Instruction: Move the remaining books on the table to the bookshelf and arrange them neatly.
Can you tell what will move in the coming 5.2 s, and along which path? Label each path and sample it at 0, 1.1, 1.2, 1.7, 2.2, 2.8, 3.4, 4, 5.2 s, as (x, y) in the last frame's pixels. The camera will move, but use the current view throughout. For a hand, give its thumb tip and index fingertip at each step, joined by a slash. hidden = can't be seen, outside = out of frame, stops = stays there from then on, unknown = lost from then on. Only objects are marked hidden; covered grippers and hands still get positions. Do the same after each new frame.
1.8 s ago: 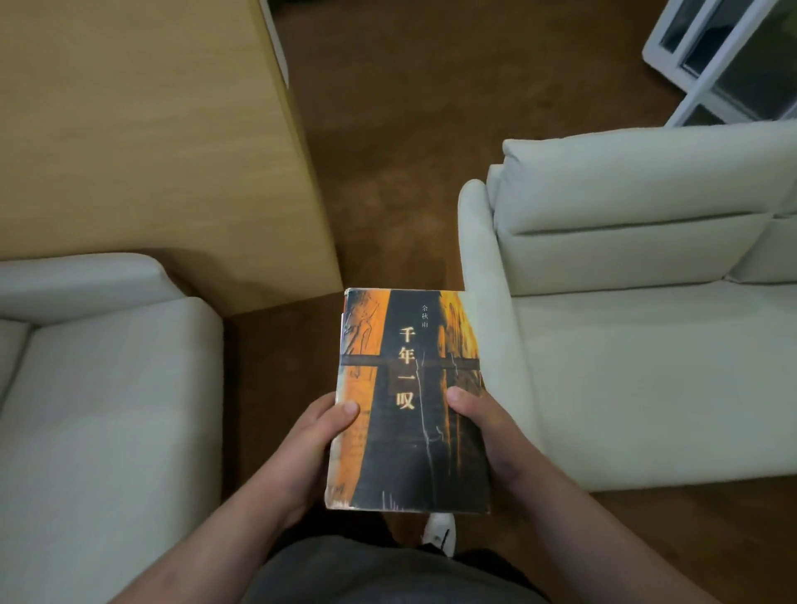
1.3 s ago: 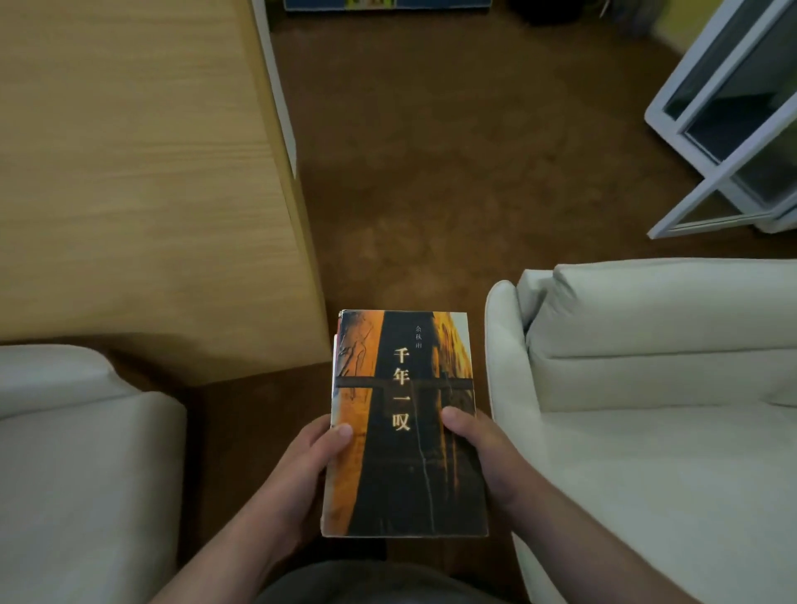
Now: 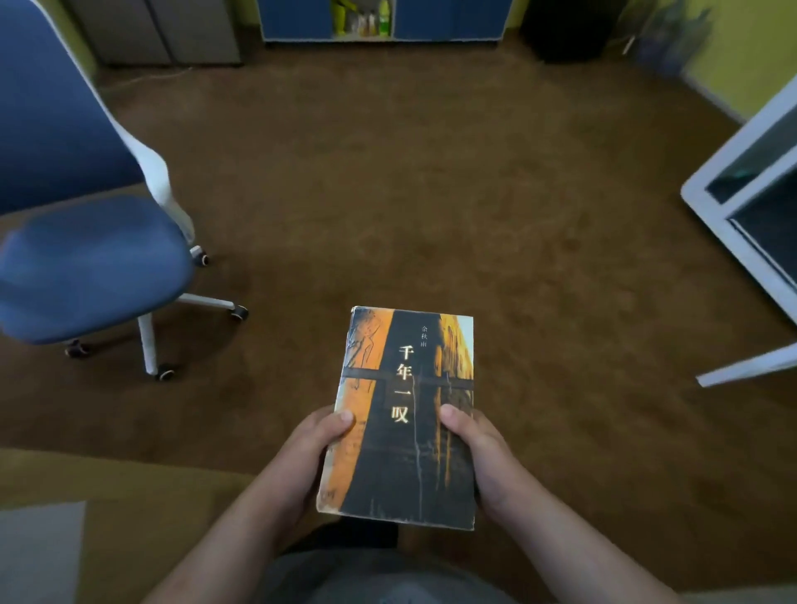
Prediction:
black and orange book (千年一叹): (401, 415) (183, 197) (151, 199) outside outside outside outside outside outside
left hand: (353, 416)/(359, 415) (179, 237)/(180, 242) (134, 215)/(157, 246) outside outside outside outside outside outside
right hand: (439, 415)/(424, 404) (191, 165)/(198, 203) (161, 179)/(170, 214) outside outside outside outside outside outside

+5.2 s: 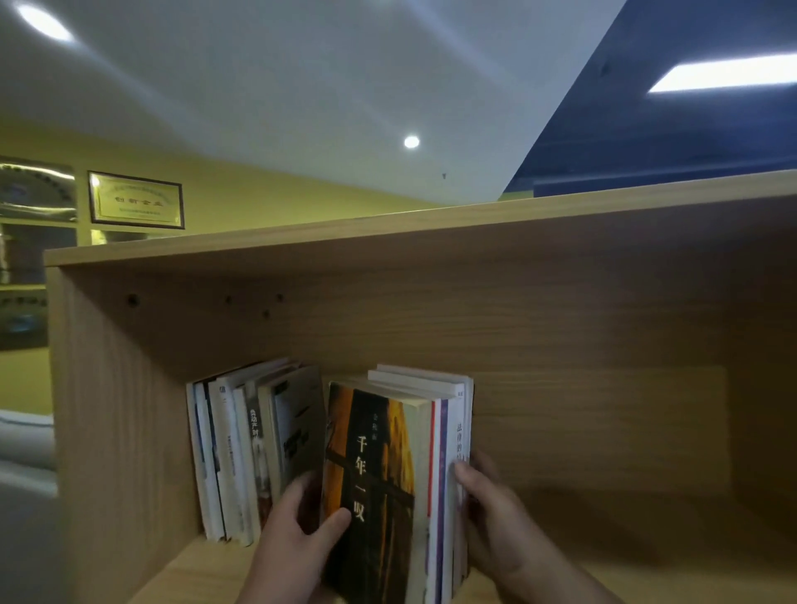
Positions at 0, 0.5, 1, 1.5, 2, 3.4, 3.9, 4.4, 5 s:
black and orange book (千年一叹): (370, 492) (347, 485) (311, 488) (269, 467) (265, 451) (272, 444) stops
thin bright red book: (430, 498) (388, 496) (329, 485) (284, 474) (278, 466) (287, 443) stops
blue-spined book: (442, 501) (405, 499) (347, 497) (289, 482) (281, 471) (296, 447) stops
coral book with black bottom band: (450, 501) (420, 499) (363, 496) (299, 486) (291, 475) (307, 446) stops
white book (法律的悖论): (460, 479) (435, 480) (386, 484) (321, 476) (311, 466) (324, 451) stops
peach book with white band: hidden (444, 473) (410, 481) (355, 470) (347, 457) (349, 456) (349, 456) (359, 460) (419, 444)
dark book with gold pattern: hidden (453, 473) (429, 477) (377, 459) (368, 449) (371, 449) (371, 449) (378, 455) (464, 411)
left hand: (355, 511)/(330, 473) (412, 562)/(344, 458) (371, 558)/(340, 485) (292, 491)/(284, 465) (290, 489)/(254, 437) (316, 515)/(263, 433) (308, 504)/(277, 429) (334, 549)/(338, 465) (332, 554)/(338, 469)
right hand: (440, 468)/(437, 448) (414, 484)/(427, 443) (373, 558)/(408, 467) (333, 529)/(387, 448) (315, 533)/(380, 439) (322, 521)/(370, 441) (334, 494)/(374, 429) (351, 486)/(372, 432) (424, 437)/(436, 418)

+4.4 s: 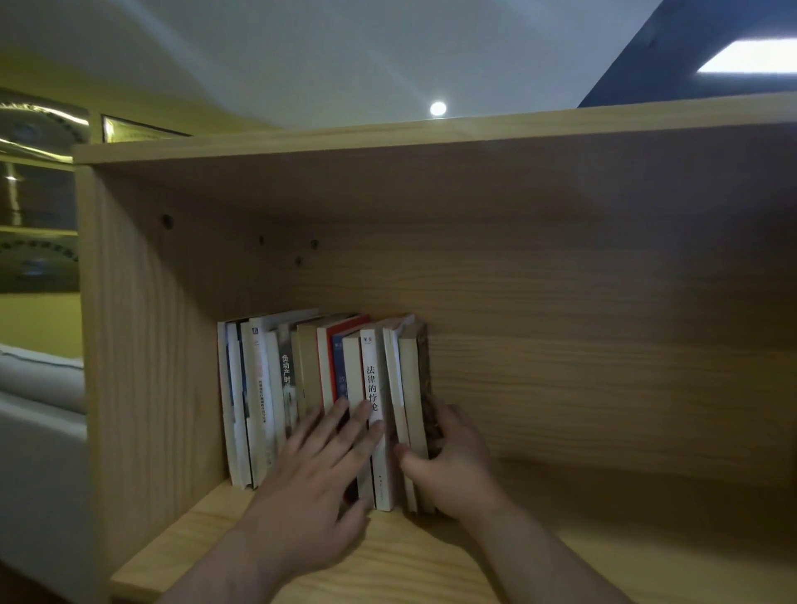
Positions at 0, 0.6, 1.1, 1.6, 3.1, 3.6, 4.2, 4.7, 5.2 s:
coral book with black bottom band: (356, 392) (356, 392) (356, 392) (356, 392) (356, 392) (356, 392) (356, 392) (356, 392) (371, 424)
peach book with white band: (400, 417) (463, 406) (461, 429) (527, 421) (455, 427) (401, 371) (382, 416) stops
dark book with gold pattern: (418, 415) (513, 377) (472, 400) (420, 431) (480, 386) (435, 420) (409, 415) stops
left hand: (371, 506)/(377, 420) (369, 511)/(377, 424) (406, 388)/(428, 396) (396, 372)/(397, 376) (461, 362)/(456, 369) (436, 381)/(415, 366) (339, 449)/(356, 404) (362, 420)/(341, 356) (384, 366)/(358, 326)
right hand: (391, 443)/(412, 390) (468, 400)/(482, 382) (484, 402)/(471, 387) (560, 401)/(540, 389) (525, 403)/(510, 394) (412, 478)/(435, 407) (367, 507)/(416, 388) (370, 493)/(422, 387) (377, 490)/(424, 387)

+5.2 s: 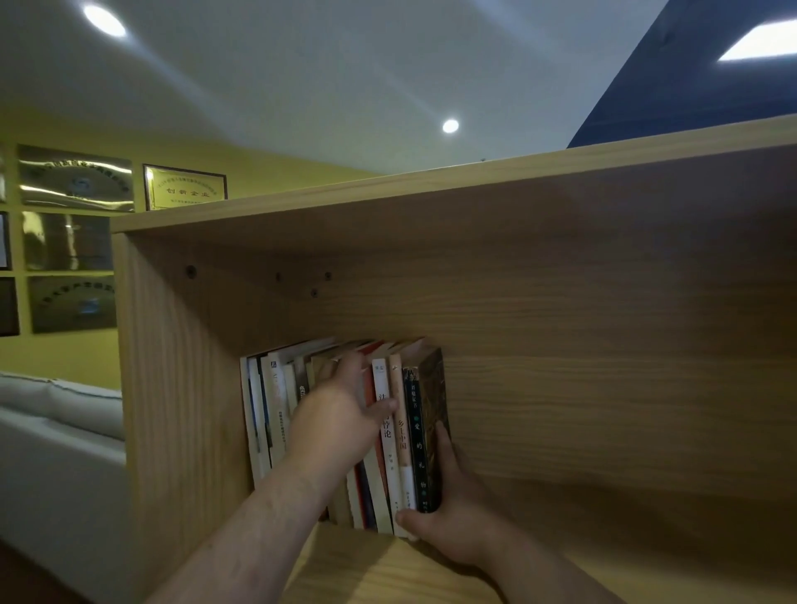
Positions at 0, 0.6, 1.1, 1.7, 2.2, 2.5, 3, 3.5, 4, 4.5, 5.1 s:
thin bright red book: (354, 496) (354, 496) (354, 496) (354, 496) (354, 496) (354, 496) (354, 496) (354, 496) (354, 496) (345, 451) (334, 458)
coral book with black bottom band: (376, 455) (364, 455) (356, 478) (283, 527) (478, 484) (495, 445) (424, 450) (418, 440) stops
left hand: (392, 394)/(367, 356) (350, 383)/(339, 347) (372, 430)/(360, 399) (274, 522)/(263, 478) (395, 509)/(385, 482) (391, 521)/(357, 440) (388, 517)/(355, 441) (388, 524)/(356, 444) (351, 397)/(334, 342) (343, 388)/(347, 361) (348, 485)/(338, 448)
right hand: (393, 517)/(437, 411) (393, 517)/(439, 410) (394, 520)/(437, 410) (387, 526)/(428, 421) (492, 491)/(504, 465) (509, 455)/(511, 439) (430, 514)/(431, 441) (407, 507)/(427, 423) (393, 505)/(426, 420) (396, 503)/(422, 418) (397, 507)/(418, 425)

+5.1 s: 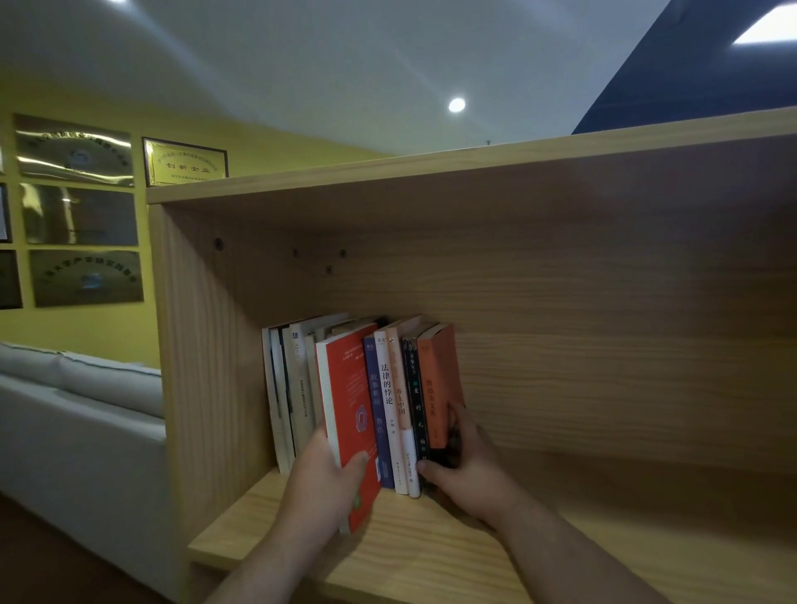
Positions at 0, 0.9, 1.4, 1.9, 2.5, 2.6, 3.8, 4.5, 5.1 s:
black and orange book (千年一叹): (314, 380) (314, 380) (314, 380) (314, 380) (314, 380) (314, 380) (343, 420) (303, 456) (449, 410)
thin bright red book: (352, 423) (437, 420) (539, 400) (446, 420) (444, 410) (444, 407) (426, 410) stops
left hand: (368, 447)/(358, 413) (412, 428)/(399, 418) (378, 435)/(357, 400) (375, 432)/(360, 397) (376, 435)/(353, 396) (373, 433)/(344, 389) (337, 355)/(328, 318) (296, 461)/(289, 440) (385, 421)/(380, 426)
right hand: (412, 467)/(432, 394) (457, 424)/(464, 411) (556, 396)/(556, 388) (417, 452)/(443, 391) (414, 452)/(439, 384) (412, 460)/(442, 385) (417, 458)/(446, 384) (410, 456)/(442, 388) (467, 427)/(468, 408)

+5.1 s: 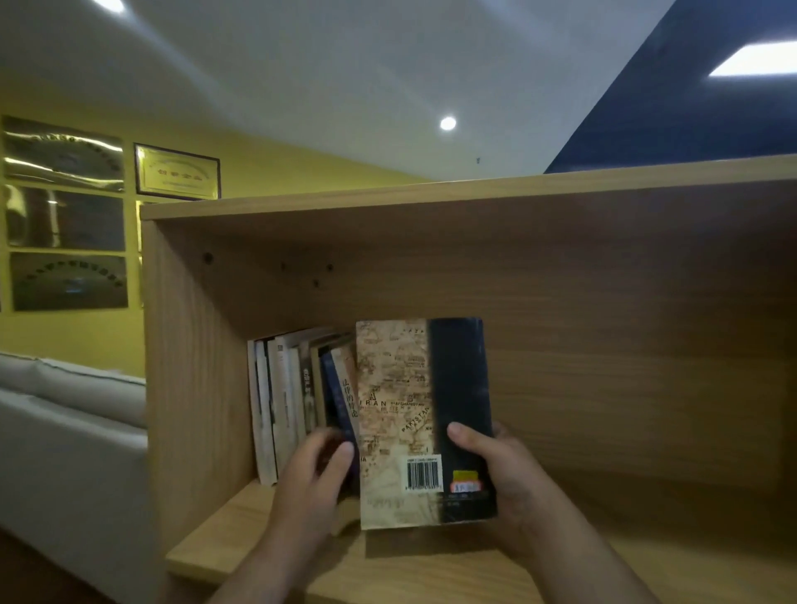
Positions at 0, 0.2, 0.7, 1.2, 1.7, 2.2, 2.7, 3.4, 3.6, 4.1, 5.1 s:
black and orange book (千年一叹): (425, 422) (472, 394) (453, 410) (427, 427) (427, 416) (421, 413) stops
pale blue book with arrows: (319, 389) (319, 389) (319, 389) (319, 389) (319, 389) (319, 389) (328, 426) (308, 439) (300, 438) (309, 508) (442, 425)
left hand: (364, 433)/(359, 437) (369, 456)/(337, 413) (366, 453)/(336, 409) (365, 457)/(334, 406) (361, 459)/(334, 406) (357, 451)/(332, 400) (330, 371)/(326, 338) (315, 427)/(305, 404) (297, 439)/(296, 423) (292, 462)/(306, 445) (450, 358)/(439, 364)
right hand: (442, 439)/(445, 421) (483, 410)/(487, 396) (448, 431)/(450, 435) (419, 446)/(435, 410) (400, 469)/(430, 409) (387, 476)/(423, 409) (393, 470)/(422, 405) (395, 463)/(420, 406) (400, 456)/(420, 409) (436, 396)/(417, 399) (433, 495)/(451, 418)

